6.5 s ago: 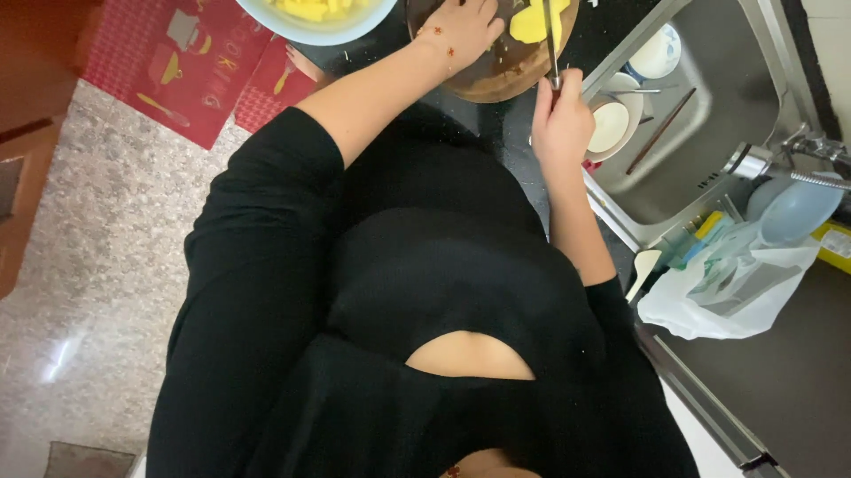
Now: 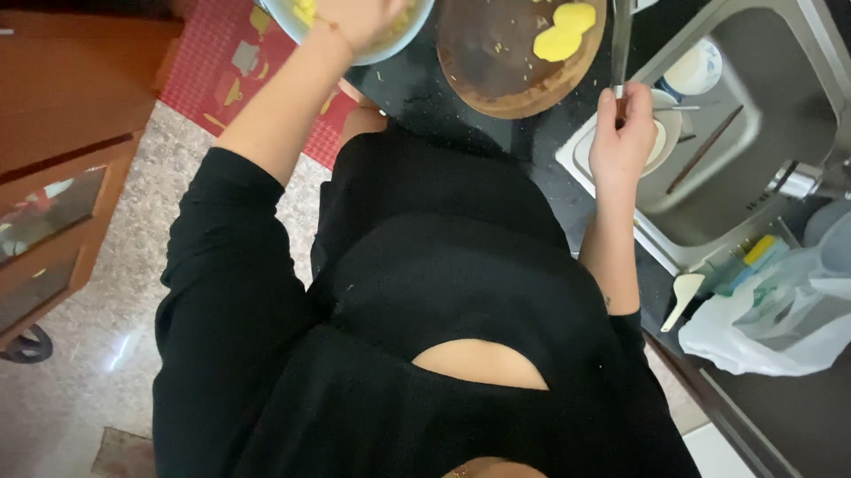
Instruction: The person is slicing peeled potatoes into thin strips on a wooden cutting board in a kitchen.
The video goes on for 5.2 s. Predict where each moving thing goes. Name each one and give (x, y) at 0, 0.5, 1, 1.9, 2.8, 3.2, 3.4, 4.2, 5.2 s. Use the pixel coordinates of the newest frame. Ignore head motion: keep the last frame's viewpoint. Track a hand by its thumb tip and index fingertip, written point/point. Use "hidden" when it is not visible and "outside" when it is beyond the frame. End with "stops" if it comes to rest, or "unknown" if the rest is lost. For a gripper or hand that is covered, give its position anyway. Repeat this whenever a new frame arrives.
kitchen knife with wooden handle: (621, 56) (628, 73) (594, 77) (494, 76) (496, 82) (499, 89) (492, 85) (491, 85) (563, 81)
round peeled potato slice: (574, 17) hidden hidden (487, 62) (489, 67) (479, 66) (478, 66) (485, 70) (507, 77)
right hand: (608, 93)/(614, 97) (618, 115)/(620, 122) (586, 120)/(591, 128) (501, 100)/(516, 99) (505, 111)/(519, 108) (508, 119)/(523, 114) (501, 113)/(515, 107) (501, 115)/(516, 105) (559, 114)/(563, 124)

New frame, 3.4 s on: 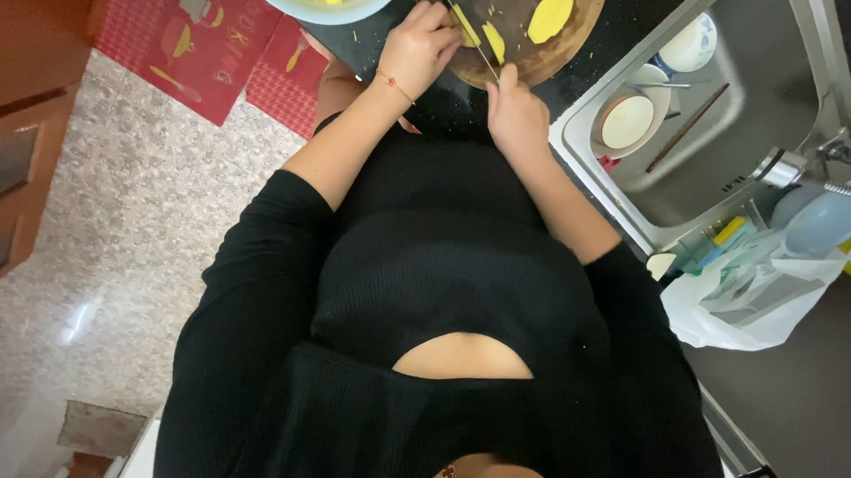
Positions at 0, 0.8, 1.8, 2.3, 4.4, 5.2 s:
kitchen knife with wooden handle: (480, 52) (479, 51) (559, 53) (559, 50) (602, 57) (491, 55)
round peeled potato slice: (468, 32) (475, 36) (497, 44) (521, 8) hidden hidden
oval peeled potato slice: (551, 17) (551, 17) (551, 17) (551, 17) (560, 27) (463, 36)
left hand: (461, 31)/(455, 38) (461, 32)/(451, 40) (454, 30)/(500, 22) (509, 15)/(504, 18) (545, 28)/(566, 3) (460, 47)/(456, 19)
right hand: (489, 84)/(504, 78) (488, 87)/(505, 75) (553, 90)/(556, 100) (554, 87)/(555, 98) (588, 92)/(587, 102) (502, 92)/(518, 94)

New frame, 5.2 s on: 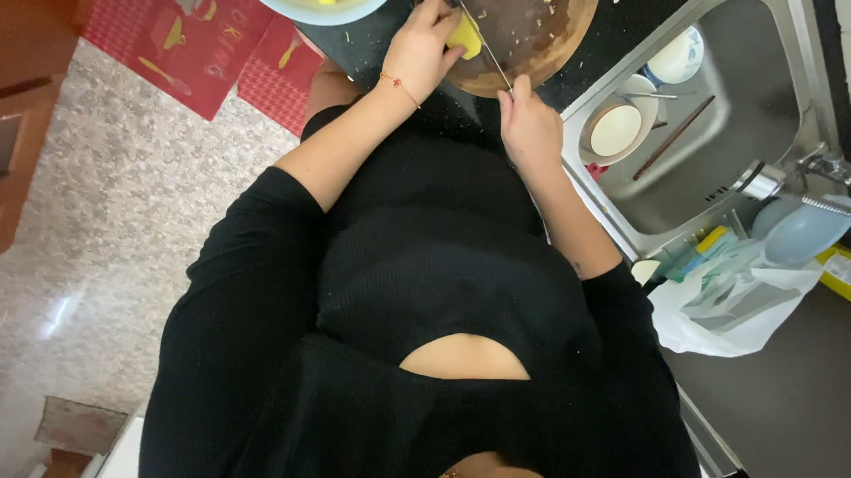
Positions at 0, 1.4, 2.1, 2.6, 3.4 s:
left hand: (461, 47)/(458, 18) (457, 47)/(451, 24) (457, 41)/(447, 36) stops

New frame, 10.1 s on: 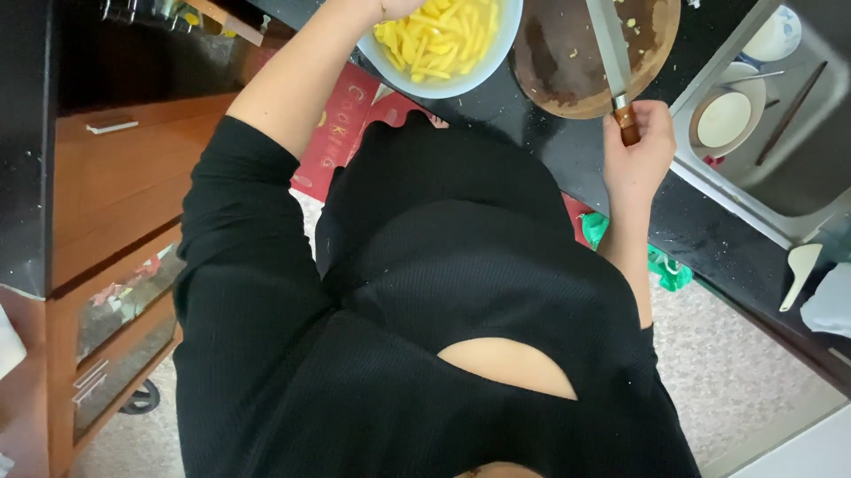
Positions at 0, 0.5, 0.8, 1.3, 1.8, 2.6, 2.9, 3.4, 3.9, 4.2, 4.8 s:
kitchen knife with wooden handle: (613, 64) (688, 99) (711, 106) (588, 97) (604, 80) (618, 85) (600, 95) (594, 98) (595, 93) (580, 96) (583, 99)
small peeled potato piece: hidden hidden hidden (550, 84) (573, 66) (574, 73) (577, 73) (575, 71) (578, 73) (576, 76) (572, 81)
right hand: (612, 116)/(627, 112) (670, 136)/(673, 130) (692, 148)/(692, 142) (598, 117)/(612, 117) (615, 106)/(619, 100) (625, 117)/(632, 116) (613, 124)/(621, 124) (608, 128)/(619, 127) (605, 120)/(616, 120) (593, 124)/(605, 121) (598, 127)/(611, 125)

